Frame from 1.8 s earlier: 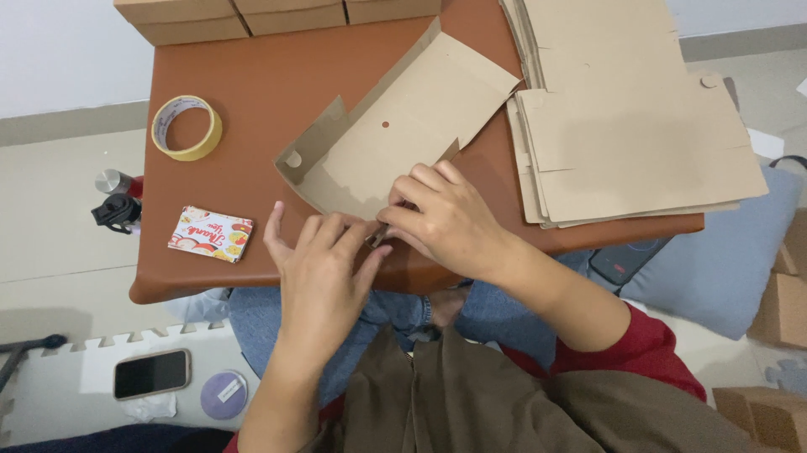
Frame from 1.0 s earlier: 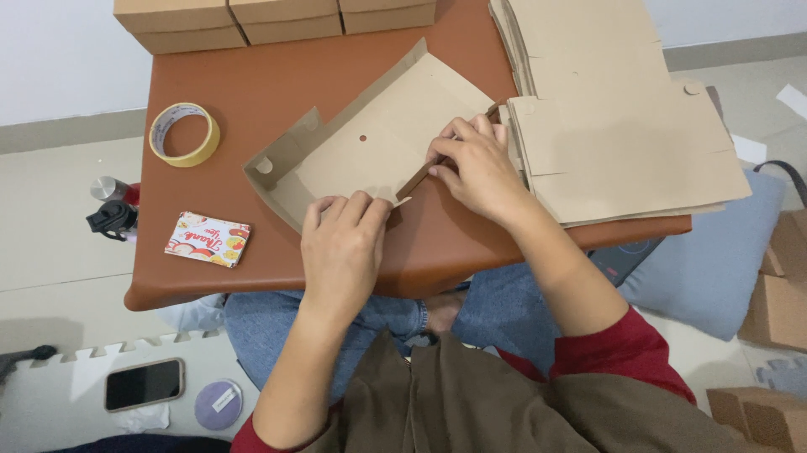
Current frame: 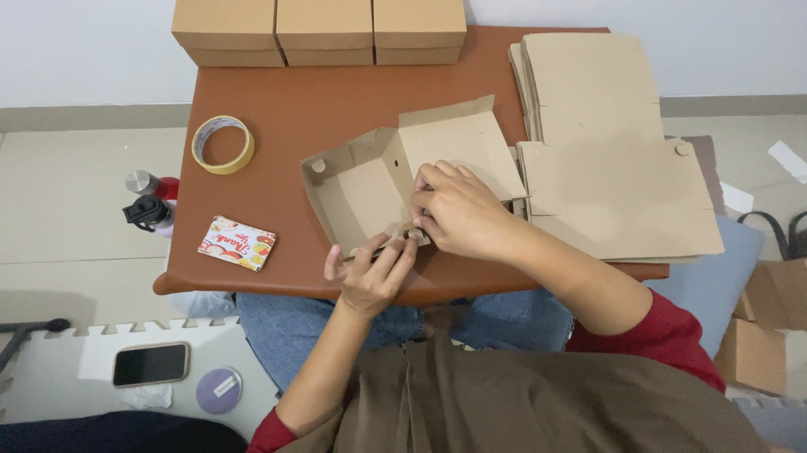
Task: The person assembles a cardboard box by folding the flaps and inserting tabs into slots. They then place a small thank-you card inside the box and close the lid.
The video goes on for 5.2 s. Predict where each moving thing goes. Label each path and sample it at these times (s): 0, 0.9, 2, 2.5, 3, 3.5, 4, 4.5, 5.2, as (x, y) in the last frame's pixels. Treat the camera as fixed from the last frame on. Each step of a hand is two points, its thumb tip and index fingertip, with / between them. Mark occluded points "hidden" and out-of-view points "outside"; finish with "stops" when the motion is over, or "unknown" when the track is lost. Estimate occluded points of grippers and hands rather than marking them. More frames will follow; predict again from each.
brown cardboard box with hinged lid: (406, 176) (401, 179) (398, 180) (391, 182) (390, 183) (392, 179) stops
left hand: (406, 242)/(410, 245) (407, 240)/(411, 246) (413, 242)/(407, 247) (415, 245)/(405, 258) (413, 246)/(405, 260) (415, 246)/(405, 257) (409, 237)/(401, 254) stops
right hand: (420, 221)/(428, 221) (415, 226)/(423, 227) (406, 217)/(414, 225) (407, 216)/(415, 229) (405, 220)/(413, 230) (403, 217)/(408, 227) (402, 219)/(400, 220) (402, 224)/(409, 227) (409, 221)/(408, 224)

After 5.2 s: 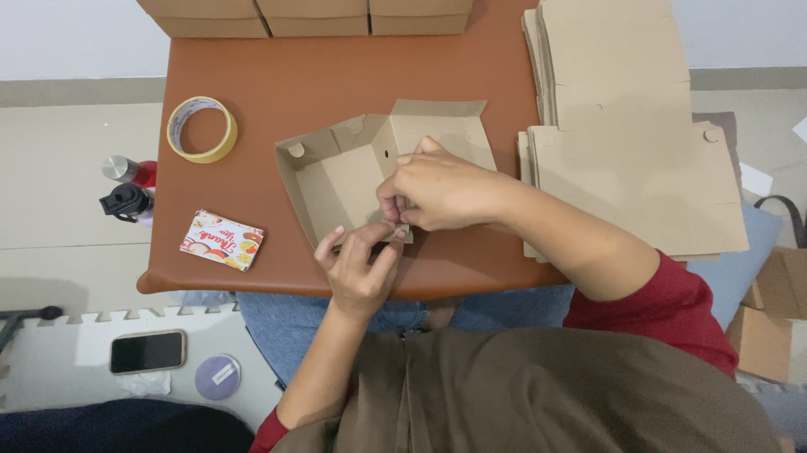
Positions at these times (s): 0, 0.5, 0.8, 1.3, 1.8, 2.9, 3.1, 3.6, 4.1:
brown cardboard box with hinged lid: (385, 170) (387, 161) (384, 158) (398, 165) (395, 174) (403, 173) (404, 172) (403, 172) (396, 165)
left hand: (399, 232)/(392, 251) (392, 229)/(383, 218) (384, 228)/(384, 224) (310, 247)/(336, 233) (371, 234)/(382, 210) (407, 222)/(400, 227) (411, 221)/(405, 224) (418, 220)/(419, 218) (409, 218)/(425, 188)
right hand: (403, 220)/(403, 223) (406, 206)/(380, 202) (402, 209)/(389, 206) (452, 188)/(449, 189) (427, 261)/(414, 252) (422, 247)/(425, 254) (421, 243)/(426, 252) (429, 225)/(433, 239) (418, 230)/(420, 228)

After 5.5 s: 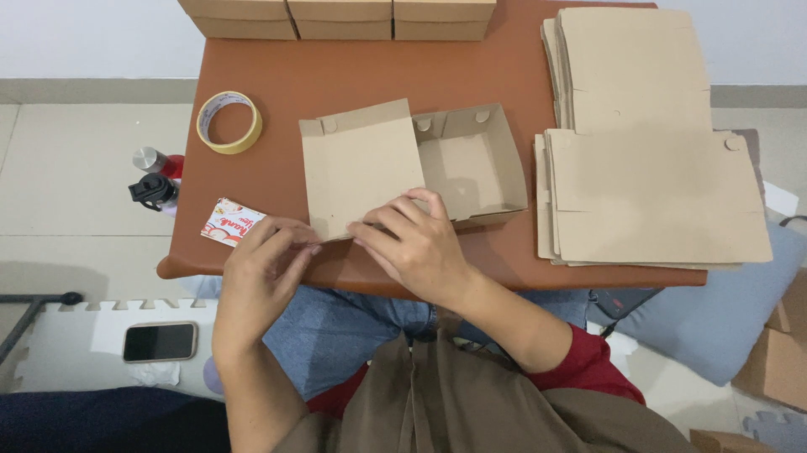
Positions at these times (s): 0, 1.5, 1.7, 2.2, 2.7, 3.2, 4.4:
brown cardboard box with hinged lid: (414, 166) (426, 163) (426, 160) (427, 159) (426, 157) (420, 154) (432, 157)
left hand: (319, 247)/(319, 242) (374, 229)/(371, 227) (374, 224)/(371, 224) (376, 224)/(372, 226) (376, 227)/(371, 234) (395, 270)/(392, 246) (415, 260)/(413, 267)
right hand: (357, 235)/(353, 230) (387, 249)/(384, 252) (387, 246)/(384, 249) (386, 241)/(383, 243) (383, 241)/(382, 244) (394, 238)/(391, 235) (426, 261)/(434, 266)

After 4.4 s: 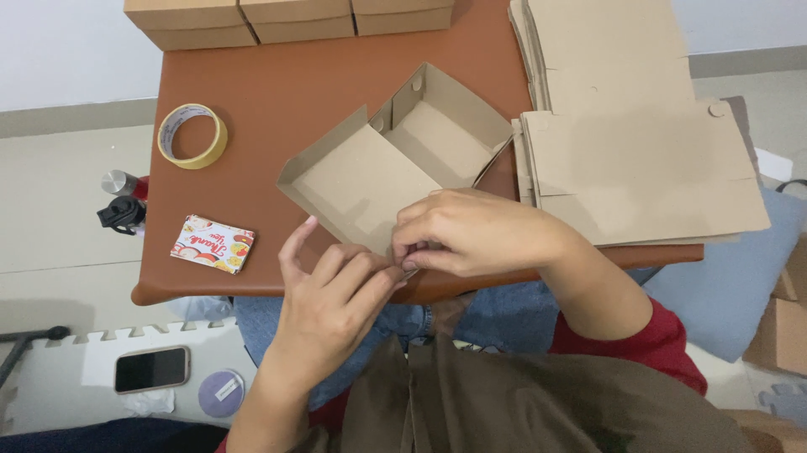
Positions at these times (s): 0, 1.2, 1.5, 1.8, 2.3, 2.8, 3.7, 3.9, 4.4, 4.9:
brown cardboard box with hinged lid: (401, 156) (428, 149) (437, 142) (436, 140) (434, 144) (430, 142) (426, 141) (412, 136) (417, 128) (401, 137)
left hand: (391, 267)/(390, 274) (442, 249)/(437, 237) (448, 233)/(444, 227) (459, 228)/(458, 236) (456, 237)/(458, 250) (455, 236)/(456, 251) (457, 244)/(447, 236) (456, 225)/(443, 226) (396, 209)/(368, 168) (428, 239)/(424, 224)
right hand: (405, 266)/(415, 271) (527, 198)/(503, 191) (468, 238)/(474, 238) (472, 225)/(473, 221) (473, 228)/(474, 231) (470, 229)/(469, 234) (477, 226)/(456, 217) (470, 216)/(457, 216) (517, 168)/(513, 168) (418, 246)/(423, 220)

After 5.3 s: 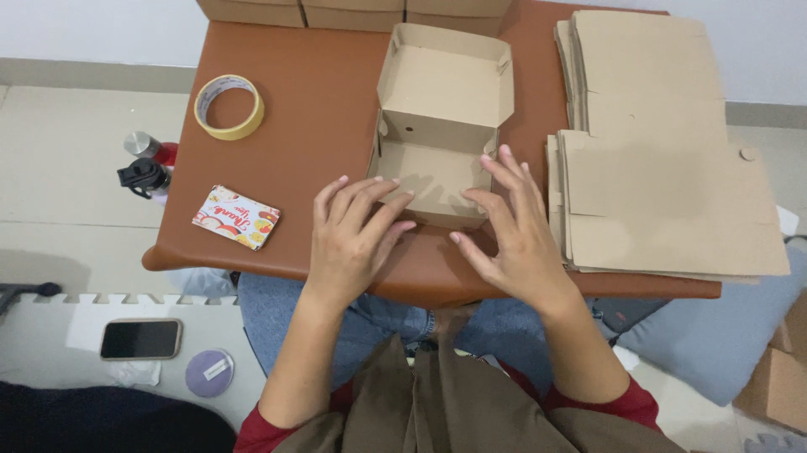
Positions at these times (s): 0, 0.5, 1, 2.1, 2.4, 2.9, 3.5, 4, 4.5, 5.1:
brown cardboard box with hinged lid: (441, 128) (439, 126) (439, 126) (439, 126) (439, 126) (439, 126) (435, 126) (429, 140) (428, 185) (430, 199)
colorful thank-you card: (236, 216) (231, 217) (223, 215) (431, 161) (428, 164) (425, 173) (425, 171) (425, 171) hidden hidden
left hand: (413, 219)/(412, 195) (210, 238)/(220, 217) (213, 240)/(197, 225) (393, 140)/(403, 137) (397, 142)/(405, 147) (397, 146)/(404, 160) (382, 73)/(371, 97) (358, 125)/(353, 118) (353, 176)/(369, 128) (371, 254)/(378, 219)
right hand: (452, 231)/(463, 196) (252, 254)/(248, 227) (252, 233)/(250, 228) (463, 155)/(456, 159) (459, 146)/(454, 154) (445, 184)/(453, 174) (505, 92)/(516, 72) (509, 140)/(511, 107) (504, 207)/(490, 152) (494, 249)/(484, 210)

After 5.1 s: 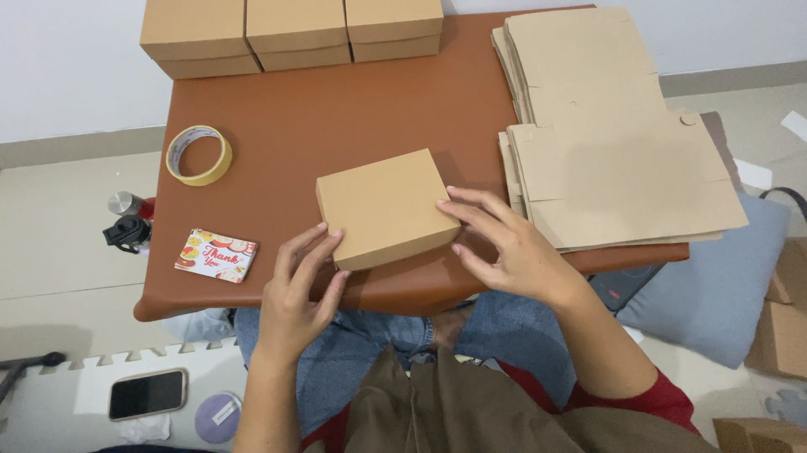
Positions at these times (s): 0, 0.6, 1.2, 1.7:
brown cardboard box with hinged lid: (386, 208) (376, 198) (185, 10) outside
left hand: (342, 268)/(341, 234) (344, 253)/(337, 228) (122, 54)/(110, 13) (109, 21)/outside
right hand: (455, 245)/(438, 210) (438, 224)/(434, 219) (265, 33)/(251, 21) (227, 3)/outside

